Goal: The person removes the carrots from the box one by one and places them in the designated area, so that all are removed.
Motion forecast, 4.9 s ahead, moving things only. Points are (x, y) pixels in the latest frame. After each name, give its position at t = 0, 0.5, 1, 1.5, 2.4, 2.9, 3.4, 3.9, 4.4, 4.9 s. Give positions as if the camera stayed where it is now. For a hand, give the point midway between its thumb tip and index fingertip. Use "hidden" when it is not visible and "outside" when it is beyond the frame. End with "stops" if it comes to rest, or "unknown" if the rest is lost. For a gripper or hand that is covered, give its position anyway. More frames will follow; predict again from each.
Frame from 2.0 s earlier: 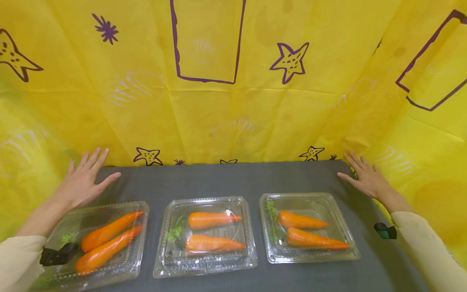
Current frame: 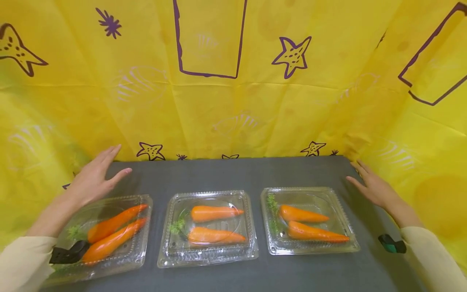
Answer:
left hand: (119, 158) (138, 157) (163, 162) (186, 178) (230, 200) (242, 205) (258, 220) (274, 224) (283, 228) (281, 237)
right hand: (349, 170) (350, 177) (350, 187) (350, 197) (351, 210) (345, 221) (339, 226) (339, 229) stops

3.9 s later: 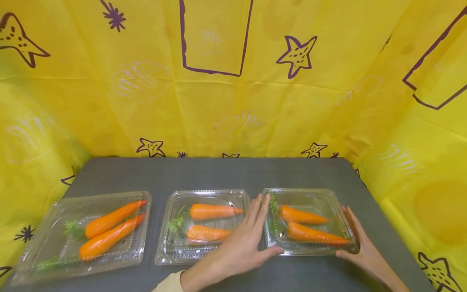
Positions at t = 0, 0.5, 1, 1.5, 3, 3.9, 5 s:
left hand: (274, 224) (283, 229) (280, 238) (278, 241) (272, 239) (271, 238) (270, 230)
right hand: (339, 231) (338, 233) (338, 234) (338, 236) (338, 236) (349, 234) (343, 229)

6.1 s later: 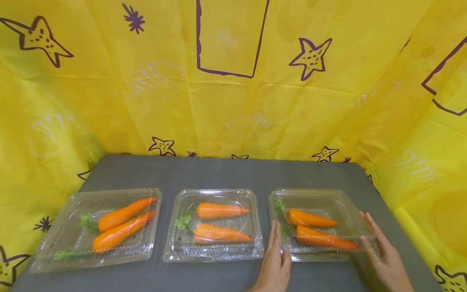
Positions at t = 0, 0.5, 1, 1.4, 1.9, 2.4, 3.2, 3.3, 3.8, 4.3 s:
clear plastic clamshell box lid: (320, 219) (322, 213) (323, 204) (324, 198) (324, 187) (322, 175) (315, 167) (314, 166) (306, 163) (298, 170)
right hand: (365, 227) (368, 220) (368, 210) (367, 202) (364, 188) (358, 181) (350, 169) (349, 168) (339, 163) (331, 165)

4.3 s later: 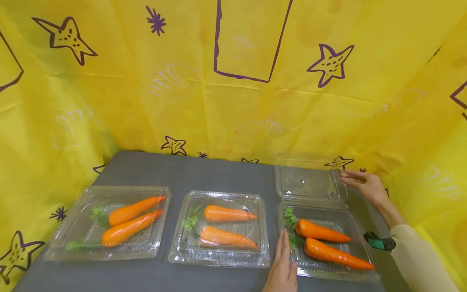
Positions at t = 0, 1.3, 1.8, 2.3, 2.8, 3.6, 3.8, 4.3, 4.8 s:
right hand: (345, 176) (343, 185) (350, 186) (352, 187) (336, 195) (324, 222) (319, 232) (317, 253) (315, 254)

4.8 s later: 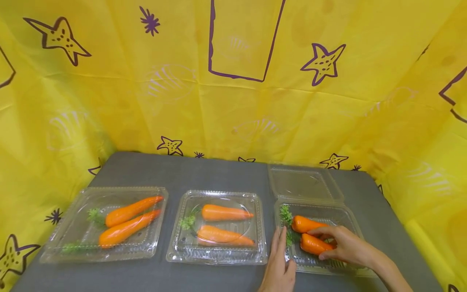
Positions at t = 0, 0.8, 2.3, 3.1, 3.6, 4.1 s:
orange carrot with green top: (328, 251) (332, 242) (352, 198) (351, 186) (342, 187) (340, 189)
right hand: (312, 250) (317, 240) (346, 190) (350, 174) (341, 177) (340, 180)

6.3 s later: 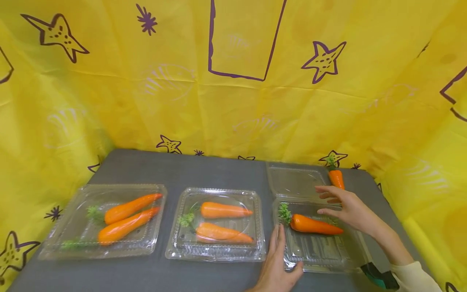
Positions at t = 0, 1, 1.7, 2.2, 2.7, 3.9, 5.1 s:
orange carrot with green top: (313, 225) (313, 225) (311, 226) (311, 223) (316, 215) (353, 192) (357, 186)
right hand: (315, 202) (300, 220) (300, 224) (302, 218) (310, 208) (352, 182) (355, 176)

